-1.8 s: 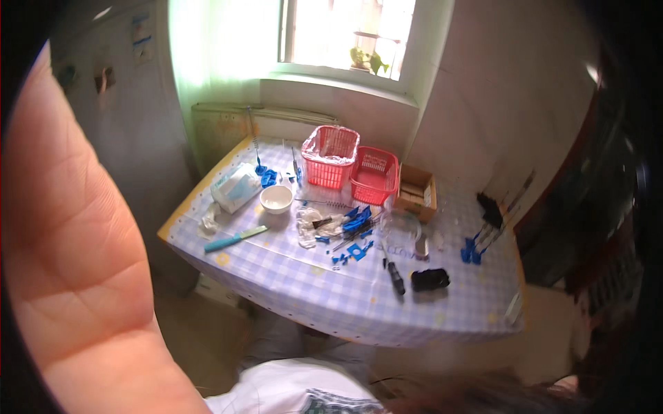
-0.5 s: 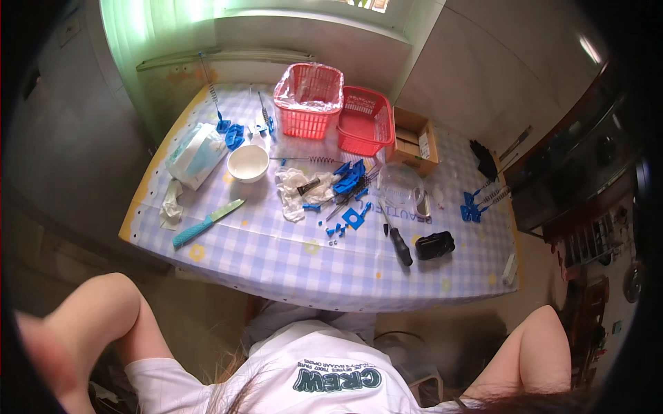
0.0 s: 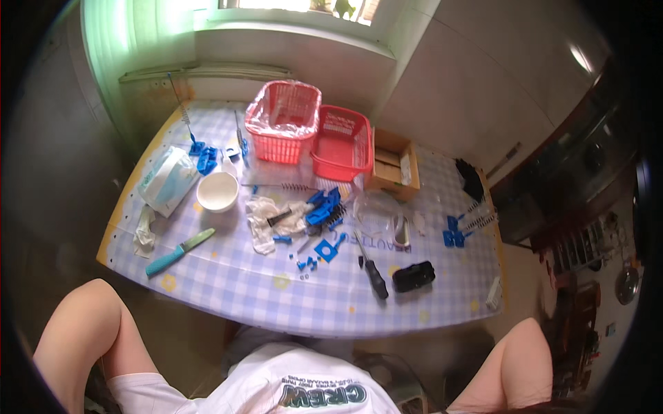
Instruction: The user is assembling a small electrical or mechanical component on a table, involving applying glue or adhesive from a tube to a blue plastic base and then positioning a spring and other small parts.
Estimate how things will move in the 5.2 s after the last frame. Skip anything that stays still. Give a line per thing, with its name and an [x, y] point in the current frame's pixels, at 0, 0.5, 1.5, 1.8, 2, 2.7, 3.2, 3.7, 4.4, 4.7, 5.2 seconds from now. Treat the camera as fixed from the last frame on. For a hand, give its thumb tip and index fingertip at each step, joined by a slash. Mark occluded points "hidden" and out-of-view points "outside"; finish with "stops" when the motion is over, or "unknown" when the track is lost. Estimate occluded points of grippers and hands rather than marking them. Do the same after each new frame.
thin metal rod with coil spring: [290, 186] [290, 186] [290, 186] [290, 186] [275, 177] [200, 135] [204, 133] [209, 149] [207, 142] stops
blue base with upright spring rod: [187, 124] [187, 124] [187, 124] [187, 124] [187, 124] [187, 124] [187, 124] [187, 124] [177, 132] [180, 112] [187, 115]

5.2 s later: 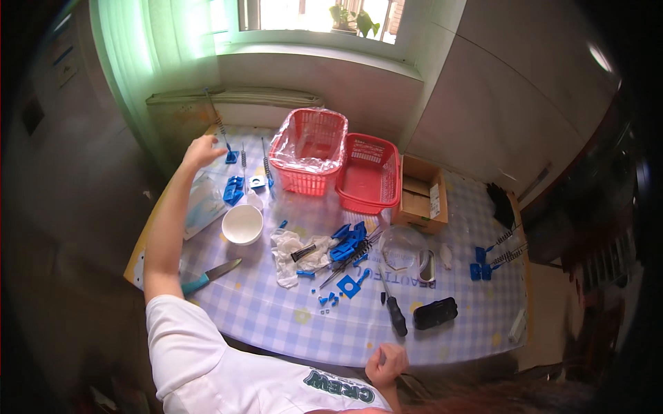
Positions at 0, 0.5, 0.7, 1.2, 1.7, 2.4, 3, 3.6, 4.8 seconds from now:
light blue tissue pack: [204, 205] [183, 215] [173, 210] stops
blue square plate with hole: [257, 182] [257, 182] [257, 182] [256, 180] [235, 177] [221, 181] [210, 185] stops
spring rod with blue tip: [266, 166] [266, 166] [266, 166] [258, 159] [253, 164] stops
blue slotted plastic base: [233, 189] [233, 189] [233, 189] [233, 189] [233, 189] [235, 173] [228, 175] stops
crumpled stained white tissue: [293, 254] [293, 254] [293, 254] [293, 254] [293, 254] [293, 254] [293, 254] [292, 263] [294, 274]
left hand: [223, 154]/[213, 143] [193, 214]/[193, 188] [237, 183]/[245, 175] [251, 187]/[262, 179] [227, 185]/[237, 173] [235, 184]/[240, 177] [278, 251]/[281, 245] [278, 228]/[278, 224] [271, 258]/[274, 256]

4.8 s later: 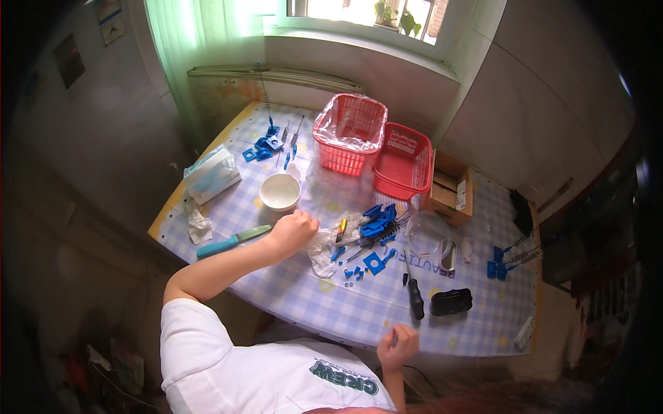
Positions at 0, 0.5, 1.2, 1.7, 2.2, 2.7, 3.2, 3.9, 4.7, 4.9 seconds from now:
crumpled stained white tissue: [323, 246] [322, 248] [322, 248] [322, 248] [322, 248] [332, 246] [327, 216] [329, 205] stops
black and yellow glue tube: [341, 230] [341, 230] [341, 230] [341, 230] [341, 230] [341, 230] [341, 230] [323, 219] [320, 226] [318, 226]
blue slotted plastic base: [374, 227] [374, 227] [374, 227] [373, 224] [362, 213] hidden hidden hidden [369, 224] [369, 224]
left hand: [301, 230]/[305, 228] [267, 155]/[270, 151] [282, 191]/[281, 189] [370, 234]/[372, 215] [364, 218]/[367, 199] [317, 254]/[321, 233] [313, 218]/[318, 211] [318, 229]/[320, 216] [316, 236]/[317, 225] [315, 231]/[313, 217]
right hand: [394, 330]/[396, 327] [393, 330]/[396, 327] [394, 333]/[398, 329] [428, 344]/[432, 339] [486, 363]/[485, 360] [370, 241]/[369, 226] [344, 221]/[345, 219] [344, 223]/[346, 226] [376, 215]/[372, 206] [401, 256]/[398, 247]

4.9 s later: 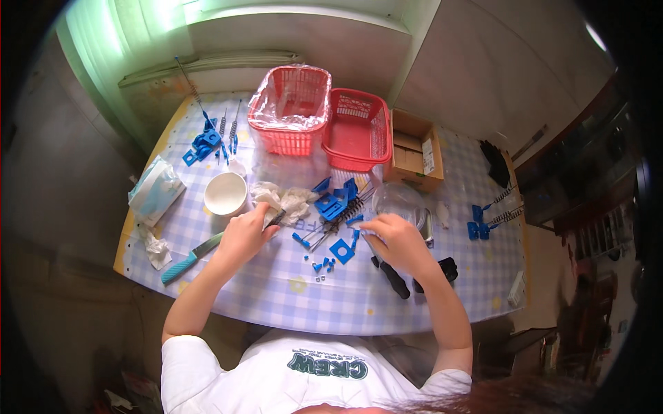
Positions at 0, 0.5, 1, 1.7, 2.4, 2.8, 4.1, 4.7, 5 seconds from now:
black and yellow glue tube: [275, 220] [275, 221] [275, 221] [275, 221] [280, 217] [283, 214] [319, 251] [299, 245] [297, 242]
blue square plate with hole: hidden hidden hidden [348, 250] [344, 248] [341, 248] [331, 266] stops
blue slotted plastic base: [329, 207] [329, 207] [335, 204] [323, 202] [317, 211] stops
left hand: [273, 227]/[268, 212] [312, 236]/[318, 228] [323, 222]/[323, 216] [324, 261]/[334, 256] [305, 227]/[307, 222] [285, 222]/[278, 218] [318, 259]/[319, 246] [302, 252]/[300, 235] [297, 248]/[301, 237]
right hand: [371, 238]/[367, 229] [358, 247]/[352, 240] [365, 247]/[360, 242] [360, 236]/[359, 218] [347, 208]/[345, 206] [345, 248]/[352, 247] [339, 269]/[334, 261] [350, 269]/[327, 251] [347, 272]/[322, 254]

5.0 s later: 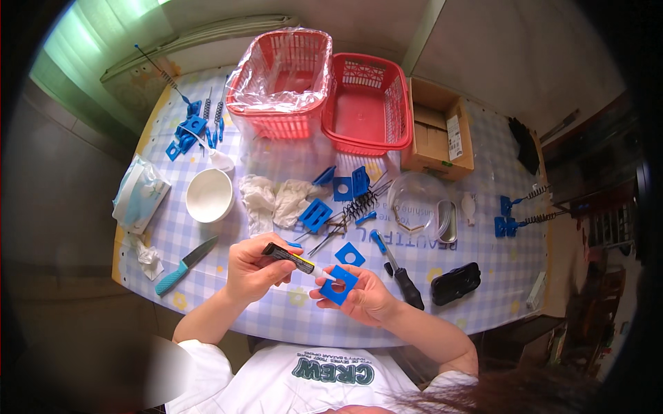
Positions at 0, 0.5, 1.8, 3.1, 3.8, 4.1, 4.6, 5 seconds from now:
black and yellow glue tube: [292, 259] [295, 261] [295, 264] [318, 291] [317, 290] [294, 289] [303, 295] [296, 290]
left hand: [293, 267]/[296, 253] [296, 266]/[301, 255] [296, 269]/[298, 256] [318, 300]/[317, 283] [316, 298]/[315, 284] [299, 293]/[296, 279] [304, 298]/[303, 286] unknown

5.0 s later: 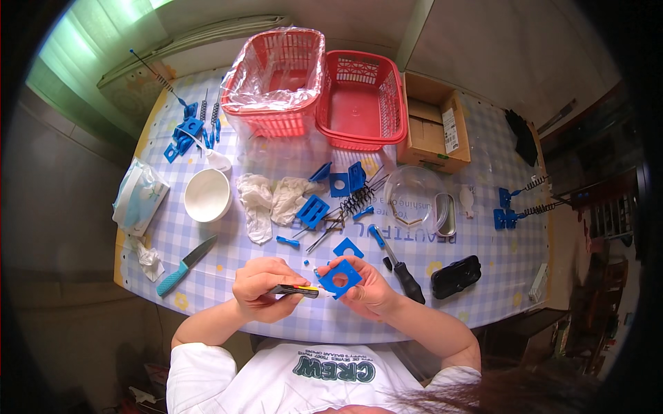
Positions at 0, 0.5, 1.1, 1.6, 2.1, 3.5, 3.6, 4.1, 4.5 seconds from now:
black and yellow glue tube: [294, 284] [285, 278] [287, 280] [259, 239] [271, 218] stops
blue square plate with hole: [340, 279] [342, 277] [341, 279] [341, 277] [340, 276] [351, 265] [349, 267] [358, 256] [359, 256]
blue slotted plastic base: [312, 211] [312, 211] [312, 211] [312, 211] [312, 211] [319, 253] [320, 253] [326, 265] [328, 259]
right hand: [356, 292]/[330, 260] [357, 290]/[333, 257] [357, 291]/[332, 259] [356, 288]/[329, 258] [355, 287]/[330, 258] [367, 277]/[344, 246] [366, 278]/[342, 248] [377, 266]/[353, 239] [374, 266]/[353, 237]

